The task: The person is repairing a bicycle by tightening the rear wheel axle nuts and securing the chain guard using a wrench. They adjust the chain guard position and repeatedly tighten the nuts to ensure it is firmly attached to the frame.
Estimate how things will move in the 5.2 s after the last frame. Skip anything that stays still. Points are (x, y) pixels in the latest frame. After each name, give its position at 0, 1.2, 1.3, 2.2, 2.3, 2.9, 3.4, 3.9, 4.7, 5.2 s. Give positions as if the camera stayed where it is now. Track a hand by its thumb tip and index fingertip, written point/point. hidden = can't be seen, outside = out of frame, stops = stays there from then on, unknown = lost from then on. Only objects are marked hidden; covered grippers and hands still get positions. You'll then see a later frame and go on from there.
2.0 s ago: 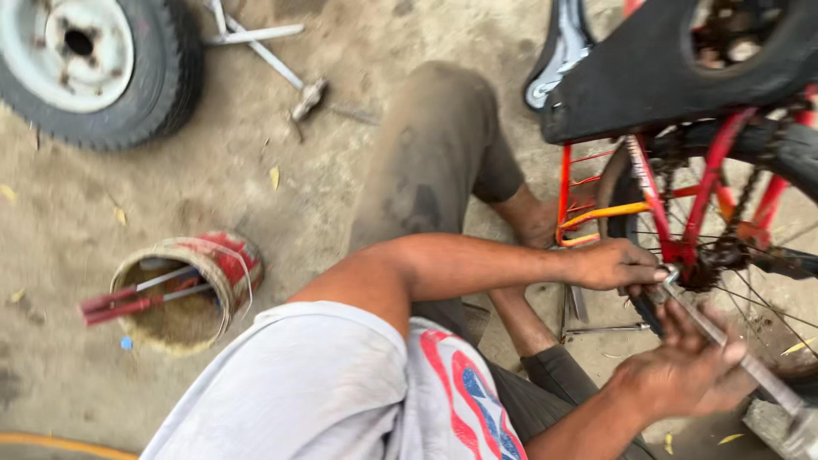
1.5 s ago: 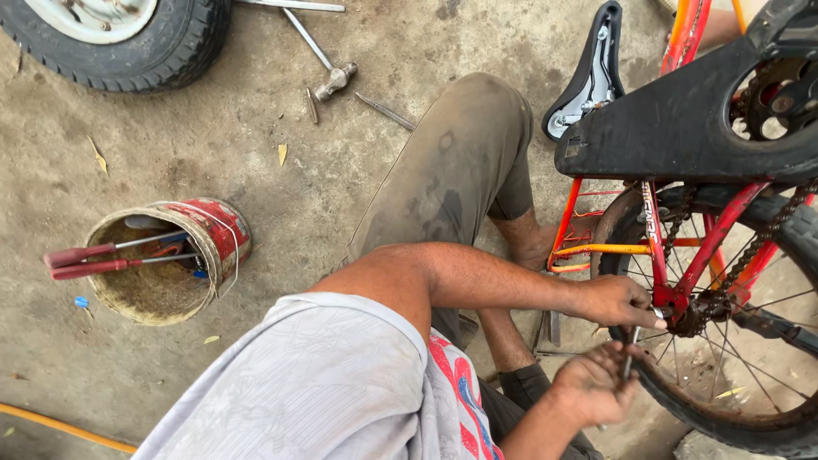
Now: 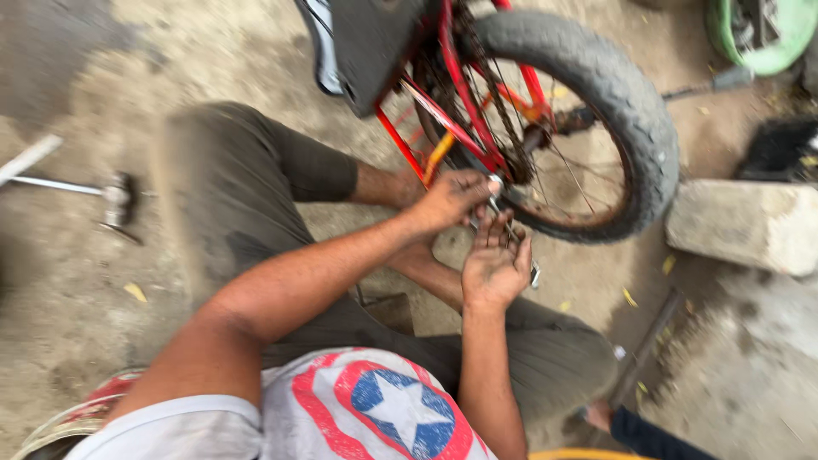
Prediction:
silver ring wrench: (511, 234) (483, 265) (492, 260) (458, 236) (459, 234) (463, 222) (442, 264) (472, 265) (454, 250) (454, 250)
red child's bicycle: (498, 102) (455, 86) (464, 87) (468, 148) (467, 147) (450, 154) (434, 118) (467, 127) (485, 140) (487, 131)
left hand: (496, 185)/(489, 202) (461, 163)/(466, 189) (460, 164)/(462, 182) (443, 144)/(436, 152) (437, 148)/(429, 144) (414, 133)/(405, 150) (428, 157)/(435, 178) (464, 173)/(463, 187) (392, 174)/(381, 167) (393, 176)/(384, 170)
right hand: (534, 237)/(520, 229) (496, 255)/(480, 257) (492, 250)/(474, 254) (452, 230)/(437, 234) (453, 228)/(436, 238) (449, 223)/(443, 215) (436, 257)/(445, 245) (454, 242)/(453, 238) (509, 205)/(494, 206) (515, 207)/(502, 215)

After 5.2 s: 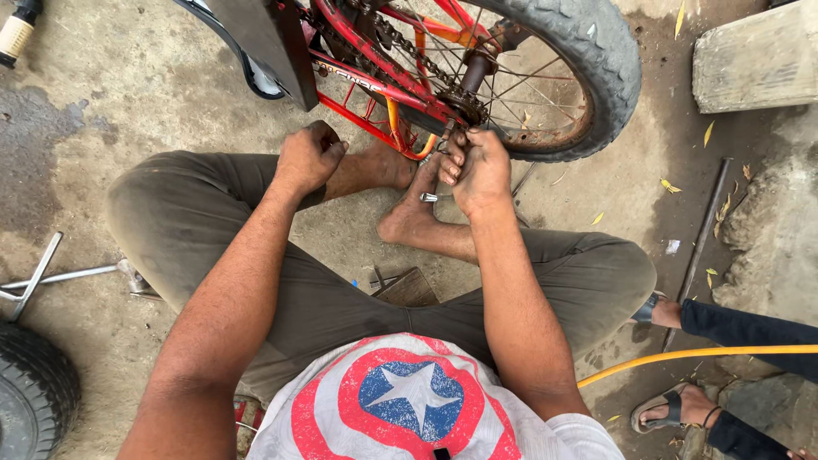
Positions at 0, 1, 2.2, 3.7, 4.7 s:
red child's bicycle: (415, 57) (412, 59) (410, 57) (423, 53) (385, 12)
left hand: (345, 144)/(335, 142) (347, 152)/(337, 147) (349, 147)/(339, 140) (378, 63)/(381, 43) (380, 59)/(381, 49)
right hand: (476, 131)/(465, 144) (474, 126)/(456, 139) (472, 124)/(459, 140) (465, 125)/(452, 139) (463, 117)/(454, 132)

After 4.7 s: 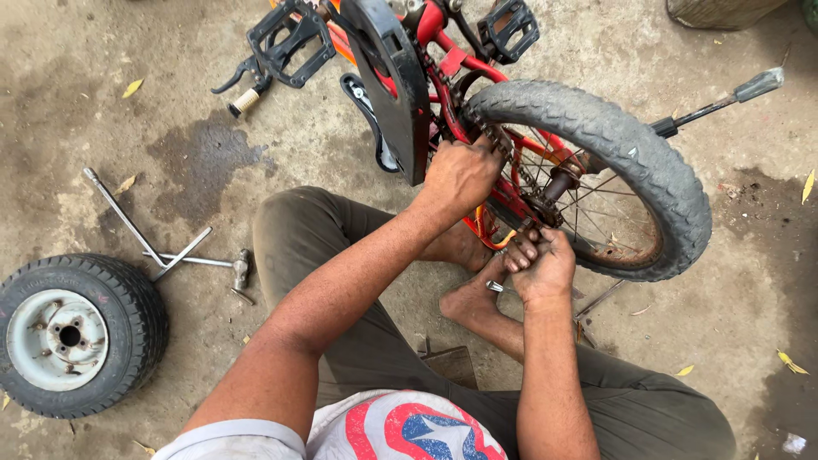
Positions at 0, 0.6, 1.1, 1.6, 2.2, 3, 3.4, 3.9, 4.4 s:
red child's bicycle: (498, 134) (485, 118) (483, 105) (472, 78) (468, 84) stops
left hand: (485, 166)/(489, 159) (485, 162)/(492, 150) (506, 146)/(502, 139) (503, 140)/(499, 139) (501, 151)/(495, 149) (503, 152)/(497, 149) (501, 153)/(496, 146) (504, 150)/(502, 140) (504, 148)/(500, 147)
right hand: (547, 227)/(536, 237) (550, 228)/(531, 233) (552, 207)/(542, 220) (548, 193)/(534, 201) (554, 197)/(537, 204) (557, 203)/(544, 215) stops

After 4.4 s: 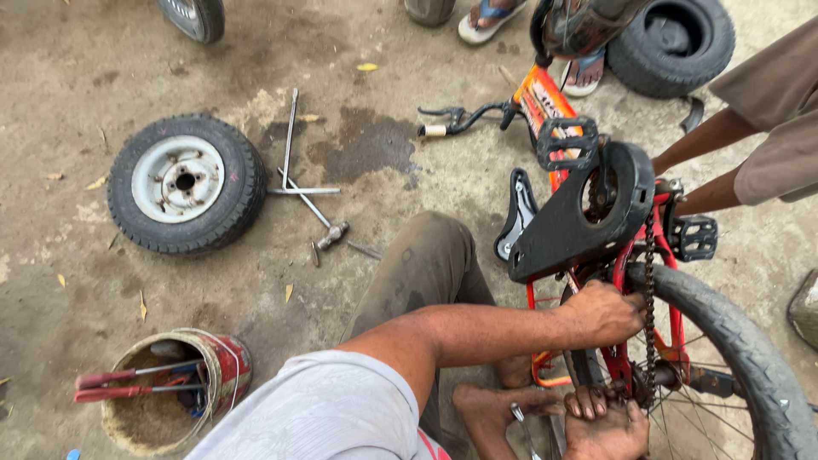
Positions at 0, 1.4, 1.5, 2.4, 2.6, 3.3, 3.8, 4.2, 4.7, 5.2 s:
red child's bicycle: (633, 262) (633, 259) (633, 263) (642, 302) (628, 295) (623, 308) (612, 298) (620, 297) (619, 298) (623, 310)
black plastic chain guard: (582, 220) (582, 220) (582, 220) (582, 220) (582, 220) (582, 220) (588, 234) (579, 240) (580, 246) (597, 274)
left hand: (626, 327)/(621, 322) (626, 328)/(625, 320) (629, 327)/(631, 319) (562, 190)/(598, 142) (525, 173)/(567, 143) (530, 273)/(551, 225) (532, 267)/(555, 224) (528, 269)/(552, 221) (522, 261)/(551, 217) (516, 256)/(545, 216)
right hand: (631, 402)/(611, 397) (631, 404)/(613, 400) (631, 405)/(614, 404) (598, 441)/(590, 440) (587, 438)/(580, 435) (545, 415)/(541, 414) (528, 293)/(560, 295) (540, 309)/(549, 314) (527, 290)/(556, 286) (557, 330)/(580, 342)

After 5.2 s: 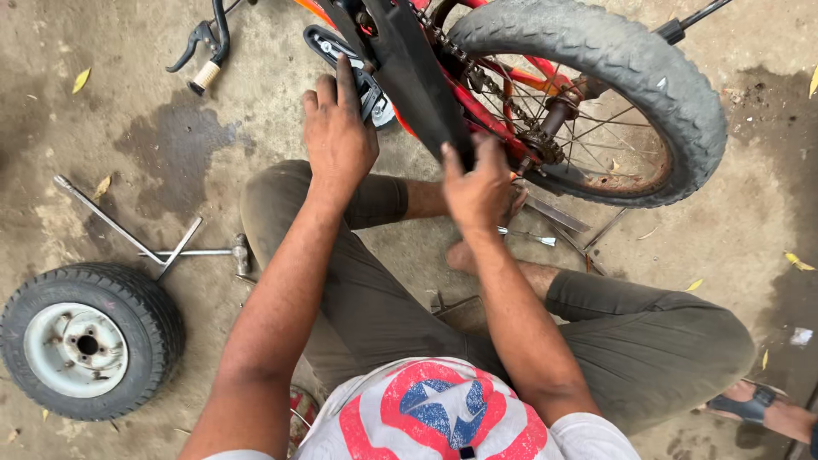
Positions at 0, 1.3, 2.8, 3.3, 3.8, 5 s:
red child's bicycle: (486, 70) (490, 94) (505, 91) (518, 92) (490, 85) (450, 70)
black plastic chain guard: (412, 77) (459, 119) (450, 98) (450, 82) (452, 83) (434, 48)
left hand: (359, 123)/(335, 61) (365, 119)/(339, 61) (500, 169)/(514, 149) (503, 155)/(536, 122) (390, 110)/(366, 99) (322, 109)/(304, 92)
right hand: (448, 149)/(475, 139) (501, 221)/(526, 201) (507, 215)/(531, 178) (522, 180)/(538, 173) (517, 179)/(528, 172) (518, 179)/(521, 174)

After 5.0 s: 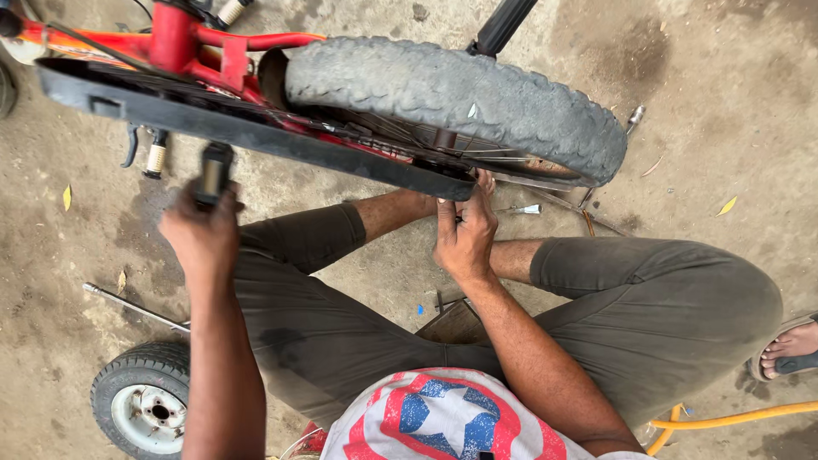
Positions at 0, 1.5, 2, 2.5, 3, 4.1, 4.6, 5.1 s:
red child's bicycle: (332, 102) (317, 100) (319, 96) (318, 99) (328, 96) (355, 88) (355, 100) (345, 87)
black plastic chain guard: (256, 132) (269, 125) (276, 123) (267, 124) (262, 125) (326, 126) (344, 133) (328, 130)
left hand: (229, 185)/(208, 174) (237, 199)/(212, 198) (266, 184)/(242, 186) (412, 220)/(390, 145) (405, 227)/(394, 167) (358, 5)/(351, 0) (383, 34)/(384, 29) (379, 45)/(388, 42)
right hand: (442, 192)/(447, 182) (440, 193)/(448, 182) (439, 194)/(447, 185) (442, 216)/(453, 172) (457, 176)/(455, 174) (470, 163)/(462, 162) (466, 164)/(457, 163) (468, 165)/(456, 164)

